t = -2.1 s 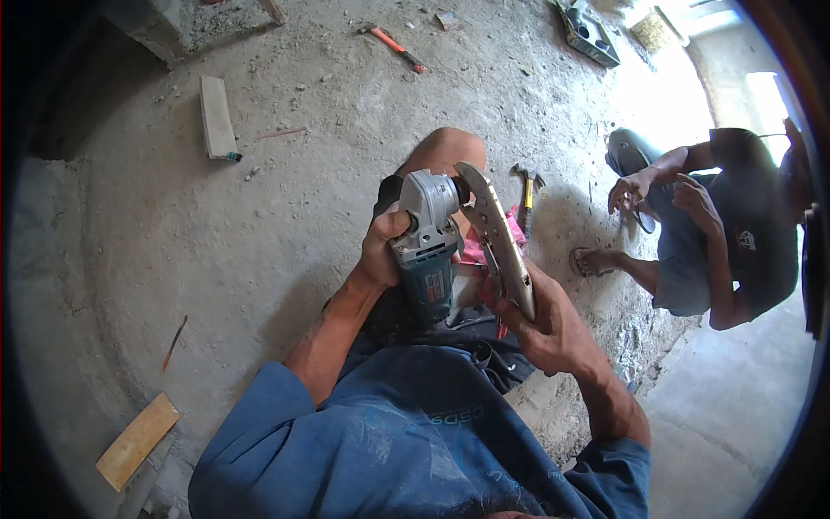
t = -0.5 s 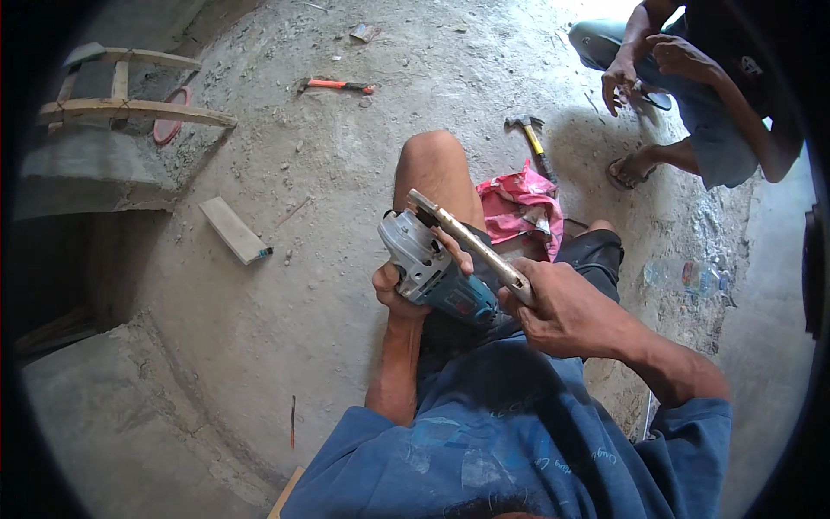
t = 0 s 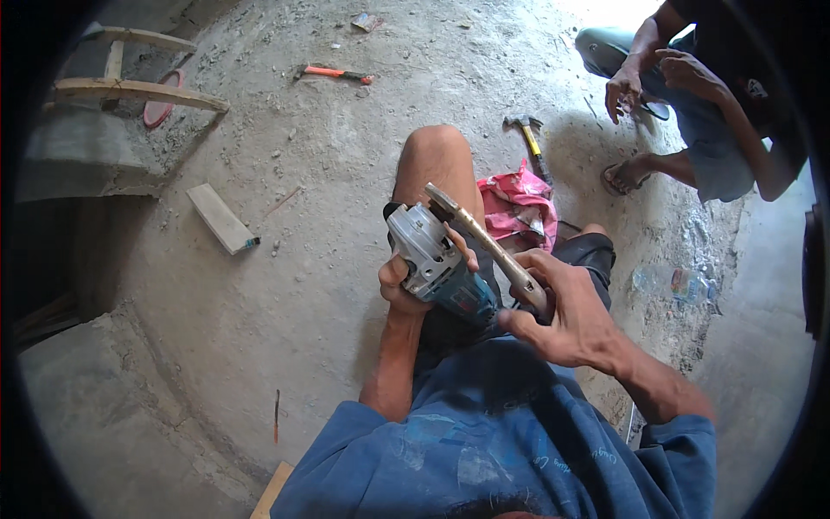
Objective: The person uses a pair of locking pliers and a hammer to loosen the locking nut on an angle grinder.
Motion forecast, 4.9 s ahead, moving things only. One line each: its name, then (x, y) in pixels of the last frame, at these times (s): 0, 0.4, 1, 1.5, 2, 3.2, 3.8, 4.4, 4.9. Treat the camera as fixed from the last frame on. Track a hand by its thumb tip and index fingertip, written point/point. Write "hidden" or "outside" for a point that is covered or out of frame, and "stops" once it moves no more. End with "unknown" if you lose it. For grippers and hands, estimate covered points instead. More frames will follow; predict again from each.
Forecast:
teal angle grinder: (438, 266) (450, 264) (455, 260) (452, 263) (440, 269) (458, 255) (459, 259) (457, 265) (453, 258)
silver locking pliers: (488, 245) (498, 235) (511, 230) (511, 229) (483, 246) (516, 221) (517, 224) (513, 239) (508, 231)
left hand: (386, 265)/(447, 221) (395, 264)/(453, 219) (416, 249)/(462, 211) (403, 250)/(457, 209) (387, 269)/(451, 224) (424, 234)/(462, 195) (425, 247)/(458, 203) (417, 255)/(452, 206) (420, 251)/(457, 212)
right hand: (511, 310)/(519, 272) (523, 292)/(523, 265) (539, 302)/(532, 275) (537, 291)/(539, 277) (526, 305)/(524, 289) (541, 292)/(526, 275) (531, 281)/(533, 278) (525, 317)/(514, 278) (531, 301)/(519, 281)

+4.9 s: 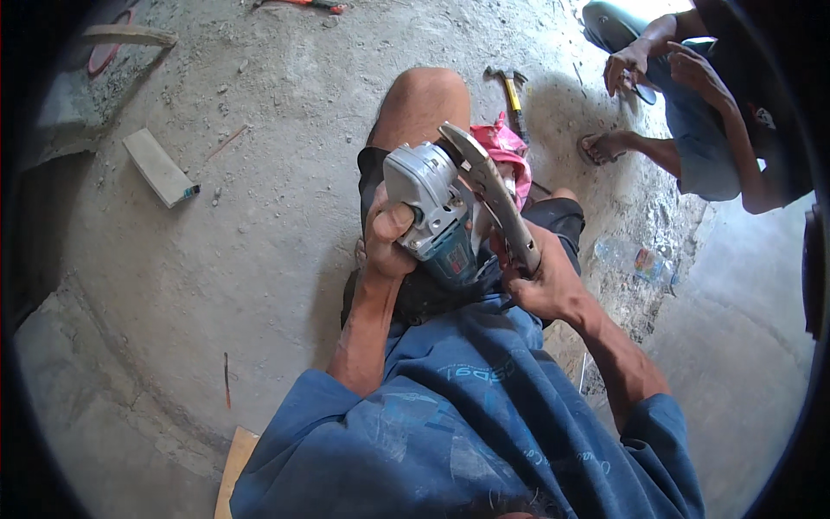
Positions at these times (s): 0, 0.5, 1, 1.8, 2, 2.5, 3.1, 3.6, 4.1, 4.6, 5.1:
teal angle grinder: (434, 222) (432, 217) (430, 226) (399, 237) (403, 227) (400, 229) (389, 258) (375, 260) (363, 254) (461, 300) (461, 300)
silver locking pliers: (494, 193) (495, 188) (489, 198) (447, 214) (452, 204) (514, 186) (568, 178) (531, 159) (533, 165) (514, 173) (487, 166)
left hand: (397, 213)/(439, 166) (391, 207)/(434, 153) (382, 222)/(430, 164) (327, 251)/(406, 181) (338, 238)/(408, 178) (312, 207)/(383, 171) (279, 257)/(318, 196) (322, 234)/(310, 211) (285, 251)/(274, 228) (493, 161)/(484, 139) (515, 157)/(507, 156)
right hand: (513, 274)/(501, 251) (521, 292)/(495, 231) (509, 279)/(503, 243) (481, 280)/(479, 255) (484, 270)/(478, 248) (522, 261)/(502, 230) (571, 232)/(527, 176) (535, 223)/(487, 168) (535, 230)/(485, 173) (529, 241)/(482, 177) (528, 195)/(464, 197)

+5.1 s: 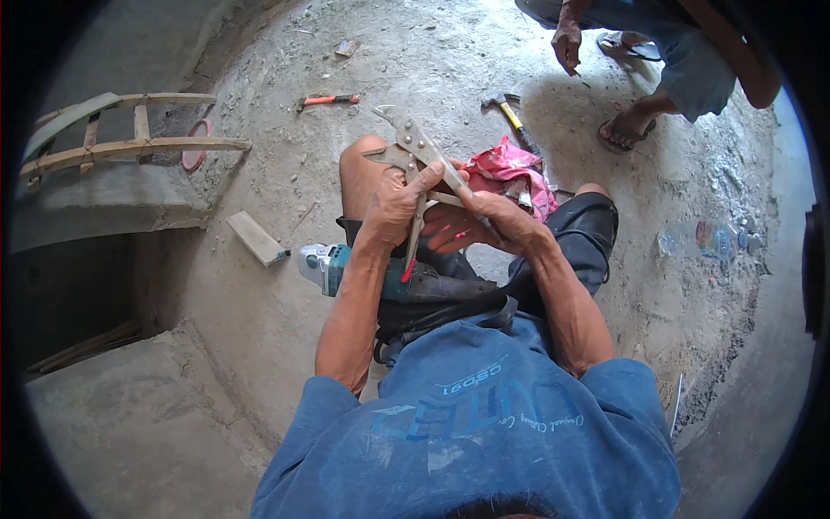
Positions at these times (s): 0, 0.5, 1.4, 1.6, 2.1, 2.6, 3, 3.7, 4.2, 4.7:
teal angle grinder: (386, 279) (386, 279) (386, 279) (386, 279) (386, 279) (386, 279) (386, 279) (382, 264) (377, 246) (399, 232)
silver locking pliers: (428, 179) (423, 170) (420, 171) (427, 168) (440, 173) (447, 167) (475, 160) (468, 186) (439, 191) (410, 198)
left hand: (440, 163)/(454, 165) (427, 152)/(442, 150) (428, 148)/(439, 147) (438, 150)/(452, 153) (456, 166)/(467, 162) (457, 167)/(476, 162) (425, 182)/(405, 167) (370, 259)/(361, 257) (350, 255)/(366, 215) (346, 229)/(381, 202)
right hand: (466, 188)/(430, 211) (500, 204)/(477, 235) (478, 220)/(494, 181) (511, 165)/(470, 172) (493, 202)/(422, 206) (460, 201)/(438, 217) (471, 198)/(462, 200) (479, 224)/(476, 241) (466, 234)/(475, 235) (429, 246)/(433, 206)

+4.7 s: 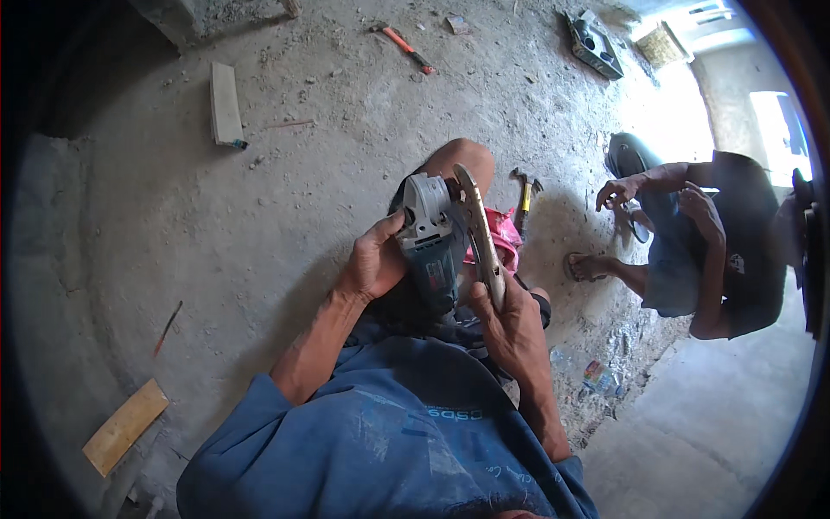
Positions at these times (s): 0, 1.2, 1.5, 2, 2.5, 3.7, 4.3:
teal angle grinder: (428, 240) (426, 252) (430, 256) (430, 258) (427, 263) (423, 285) (416, 267)
silver locking pliers: (480, 234) (478, 245) (483, 249) (484, 245) (484, 249) (486, 276) (478, 264)
left hand: (392, 204)/(430, 201) (392, 216)/(440, 214) (397, 226)/(446, 224) (404, 233)/(445, 230) (400, 237)/(442, 236) (397, 282)/(430, 253) (392, 255)/(436, 239)
right hand: (476, 286)/(487, 252) (477, 303)/(486, 286) (480, 305)/(494, 314) (476, 293)/(490, 325) (475, 307)/(497, 328) (485, 335)/(501, 321) (481, 329)/(498, 327)

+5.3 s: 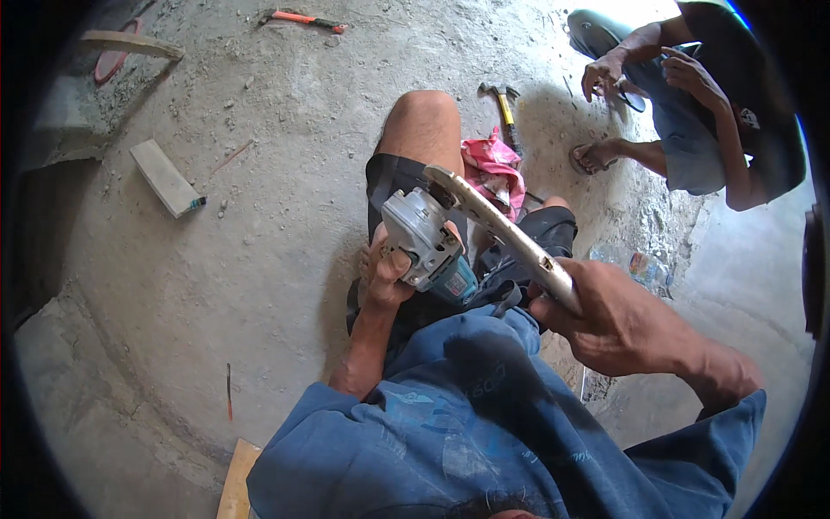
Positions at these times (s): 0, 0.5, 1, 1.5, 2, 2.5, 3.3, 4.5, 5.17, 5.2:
teal angle grinder: (431, 249) (427, 249) (427, 249) (433, 248) (421, 245) (444, 230) (463, 237) (453, 231) (503, 262) (505, 264)
silver locking pliers: (506, 231) (495, 228) (490, 224) (507, 228) (470, 217) (469, 190) (475, 187) (543, 192) (582, 283) (582, 284)
left hand: (386, 255)/(422, 210) (380, 256)/(416, 211) (387, 252)/(421, 208) (388, 249)/(437, 206) (374, 249)/(429, 202) (398, 219)/(461, 188) (428, 223)/(476, 189) (397, 229)/(459, 177) (491, 290)/(509, 229) (493, 294)/(510, 230)
right hand: (534, 314)/(552, 312) (515, 305)/(529, 300) (505, 304)/(512, 276) (531, 317)/(541, 288) (475, 272)/(476, 242) (468, 229)/(459, 200) (468, 222)/(461, 194) (535, 239)/(520, 238) (589, 361)/(586, 345) (588, 363)/(585, 346)

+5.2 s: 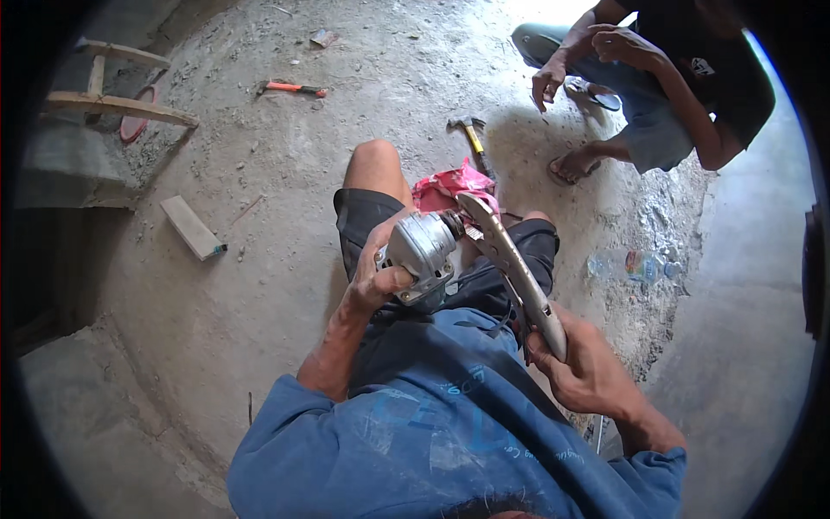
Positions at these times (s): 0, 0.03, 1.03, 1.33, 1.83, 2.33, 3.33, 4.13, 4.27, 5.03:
teal angle grinder: (424, 259) (424, 260) (428, 273) (424, 275) (412, 283) (402, 288) (405, 295) (415, 295) (414, 295) (418, 280)
silver locking pliers: (511, 270) (511, 271) (508, 286) (505, 286) (478, 297) (466, 303) (471, 310) (489, 307) (488, 305) (497, 291)
left hand: (402, 279)/(437, 234) (402, 281)/(438, 235) (419, 295)/(439, 251) (417, 299)/(440, 253) (407, 303)/(426, 255) (378, 303)/(404, 258) (365, 333)/(419, 253) (406, 317)/(427, 267) (407, 318)/(428, 268) (413, 304)/(430, 256)
right hand: (534, 348)/(528, 331) (533, 350)/(527, 332) (532, 355)/(522, 343) (533, 356)/(523, 344) (499, 362)/(511, 347) (486, 364)/(500, 349) (494, 375)/(502, 359) (494, 363)/(505, 352) (493, 356)/(504, 350) (497, 361)/(502, 325)

